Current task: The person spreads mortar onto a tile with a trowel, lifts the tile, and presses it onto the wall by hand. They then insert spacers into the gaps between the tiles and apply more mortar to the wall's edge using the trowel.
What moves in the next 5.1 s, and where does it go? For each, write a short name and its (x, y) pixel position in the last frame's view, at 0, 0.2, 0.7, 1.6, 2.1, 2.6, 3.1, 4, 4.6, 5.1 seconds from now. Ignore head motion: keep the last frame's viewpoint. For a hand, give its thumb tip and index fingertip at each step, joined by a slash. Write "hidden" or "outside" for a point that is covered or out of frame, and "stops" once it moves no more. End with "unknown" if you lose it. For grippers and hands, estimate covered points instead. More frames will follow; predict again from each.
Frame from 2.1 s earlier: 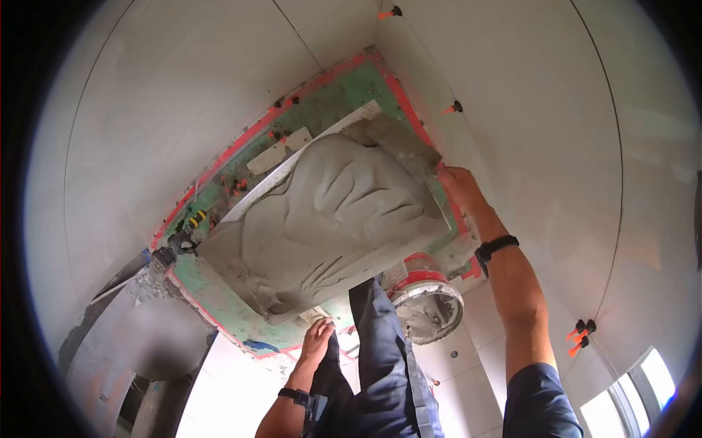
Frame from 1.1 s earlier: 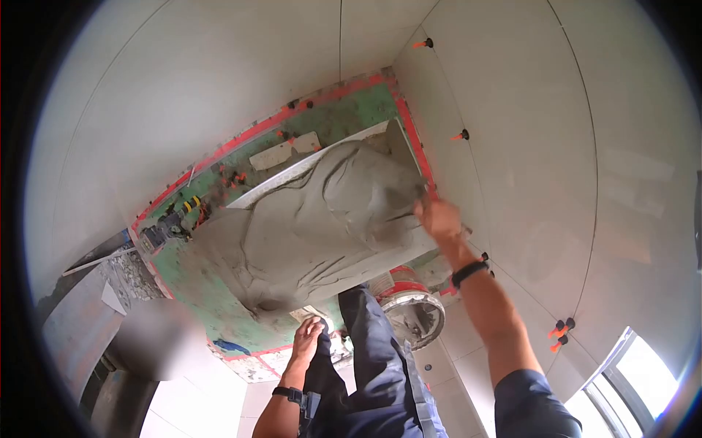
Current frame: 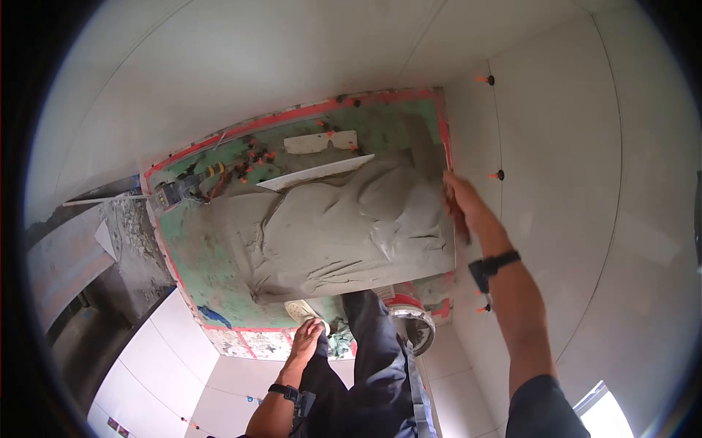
mortar trowel with red handle: (437, 170) (372, 196) (365, 206) (323, 239) (303, 244) (323, 242) (361, 220) (223, 189) (209, 211) (215, 253)
left hand: (321, 327)/(321, 321) (304, 328)/(304, 323) (266, 330)/(267, 326) (248, 331)/(251, 327) (252, 333)/(254, 329) (246, 333)/(249, 331) (251, 331)/(255, 328) (239, 325)/(243, 322) (240, 325)/(245, 323) (242, 331)/(246, 327)
right hand: (446, 171)/(444, 191) (379, 191)/(380, 205) (372, 213)/(371, 227) (329, 250)/(324, 259) (305, 262)/(307, 269) (330, 257)/(328, 271) (365, 227)/(362, 241) (230, 190)/(232, 205) (214, 215)/(218, 228) (217, 267)/(230, 277)

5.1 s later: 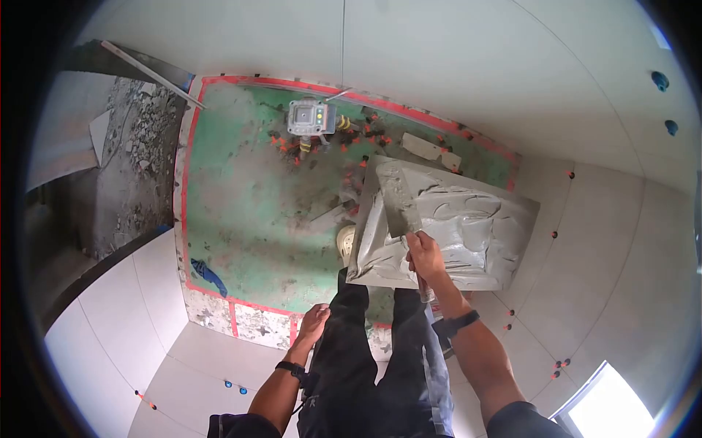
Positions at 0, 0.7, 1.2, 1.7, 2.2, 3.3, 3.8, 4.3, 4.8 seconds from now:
mortar trowel with red handle: (404, 217) (389, 234) (370, 262) (395, 283) (445, 251) (439, 229) (403, 230) (488, 245) (527, 246)
left hand: (328, 311)/(327, 307) (323, 320)/(323, 317) (323, 325)/(323, 323) (329, 323)/(330, 319) (333, 324)/(333, 321) (337, 317)/(337, 314) (340, 317)/(338, 312) (359, 319)/(356, 314) (418, 314)/(414, 307)
right hand: (409, 233)/(408, 248) (398, 249)/(407, 255) (383, 276)/(384, 281) (408, 298)/(414, 296) (444, 269)/(443, 274) (437, 252)/(445, 255) (409, 247)/(406, 252) (488, 257)/(477, 261) (526, 257)/(524, 259)

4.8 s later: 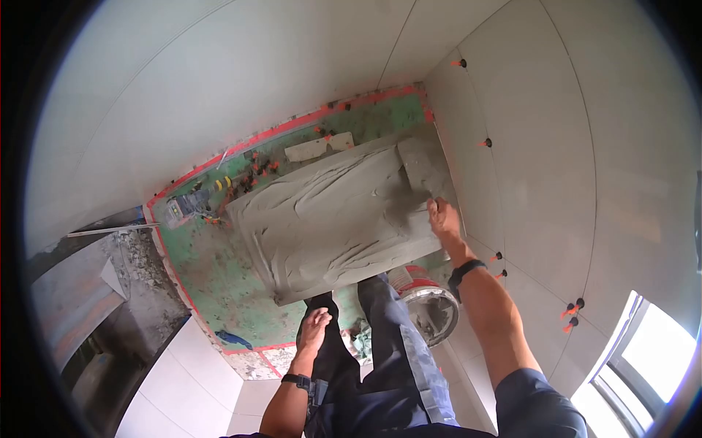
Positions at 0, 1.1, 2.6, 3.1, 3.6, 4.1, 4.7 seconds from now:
mortar trowel with red handle: (424, 186) (424, 189) (401, 244) (447, 254) (436, 280) (360, 303) (338, 284)
left hand: (327, 317)/(326, 309) (348, 315)/(346, 309) (317, 333)/(317, 327) (275, 338)/(276, 333) (335, 333)/(336, 327) (300, 349)/(301, 342) (270, 358)/(270, 352)
right hand: (427, 201)/(435, 202) (435, 199)/(425, 211) (398, 257)/(389, 264) (444, 270)/(446, 274) (445, 294)/(435, 299) (368, 322)/(363, 327) (347, 299)/(344, 304)

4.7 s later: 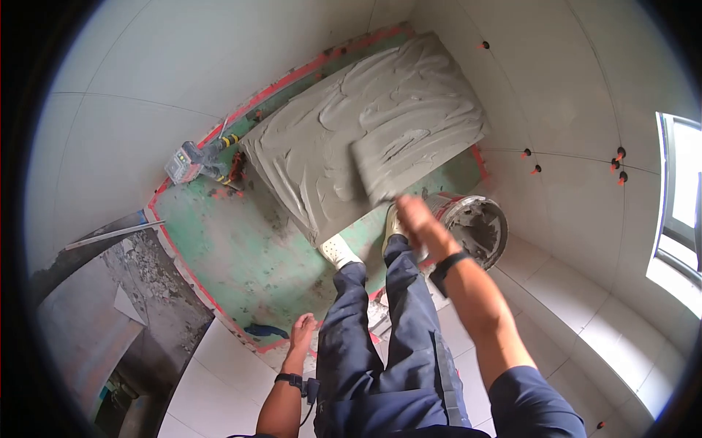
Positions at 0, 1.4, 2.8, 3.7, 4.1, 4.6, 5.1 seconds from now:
mortar trowel with red handle: (383, 186) (367, 214) (290, 158) (318, 189) (361, 174) (392, 185) (389, 142)
left hand: (314, 319)/(313, 313) (321, 321)/(321, 317) (344, 279)/(345, 277) (348, 277)/(349, 273) (355, 309)/(354, 303) (333, 336)/(333, 333) (360, 300)/(359, 296)
right hand: (398, 200)/(394, 211) (388, 231)/(396, 221) (296, 162)/(303, 175) (333, 188)/(344, 194) (374, 183)/(379, 194) (416, 198)/(419, 205) (401, 158)/(399, 171)

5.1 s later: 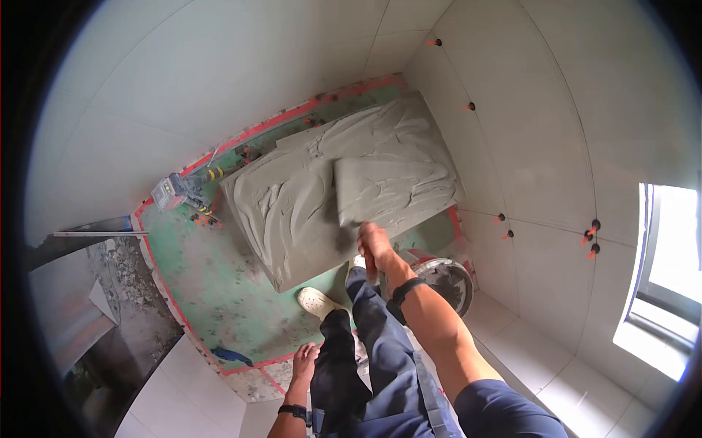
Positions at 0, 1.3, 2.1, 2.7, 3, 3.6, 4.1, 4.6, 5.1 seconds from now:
mortar trowel with red handle: (354, 208) (448, 98) (466, 225) (424, 249) (430, 230) (379, 252) (414, 253) (298, 309) (376, 312)
left hand: (315, 348)/(315, 344) (336, 302)/(334, 299) (341, 295)/(340, 290) (264, 334)/(264, 331) (260, 332)/(258, 330) (339, 325)/(339, 321) (269, 324)/(269, 321) (248, 348)/(251, 344) (249, 356)/(251, 351)
right hand: (364, 224)/(360, 237) (449, 101)/(450, 117) (471, 239)/(463, 240) (419, 267)/(411, 268) (428, 248)/(427, 250) (387, 275)/(386, 271) (422, 274)/(417, 283) (308, 321)/(307, 332) (368, 331)/(376, 336)

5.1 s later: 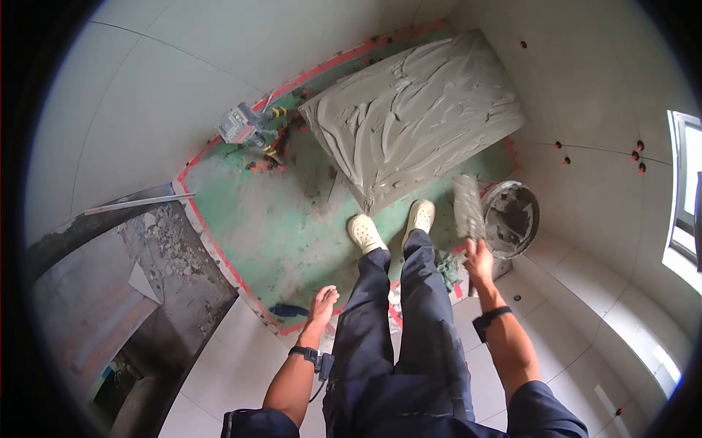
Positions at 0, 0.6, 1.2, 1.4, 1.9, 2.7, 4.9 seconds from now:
mortar trowel with red handle: (471, 223) (507, 257) hidden hidden hidden hidden hidden
large rectangular tile: (415, 113) (415, 113) (415, 113) (416, 123) (421, 135) (408, 77) hidden
left hand: (335, 291)/(335, 287) (333, 271)/(334, 270) (346, 198)/(350, 209) (343, 197)/(355, 202) (345, 201)/(355, 211) (248, 162)/(270, 141) unknown
right hand: (468, 241)/(473, 248) (504, 283)/(508, 269) (527, 98)/(533, 101) (520, 91)/(522, 103) (519, 106)/(518, 116) (567, 16)/(543, 25) unknown

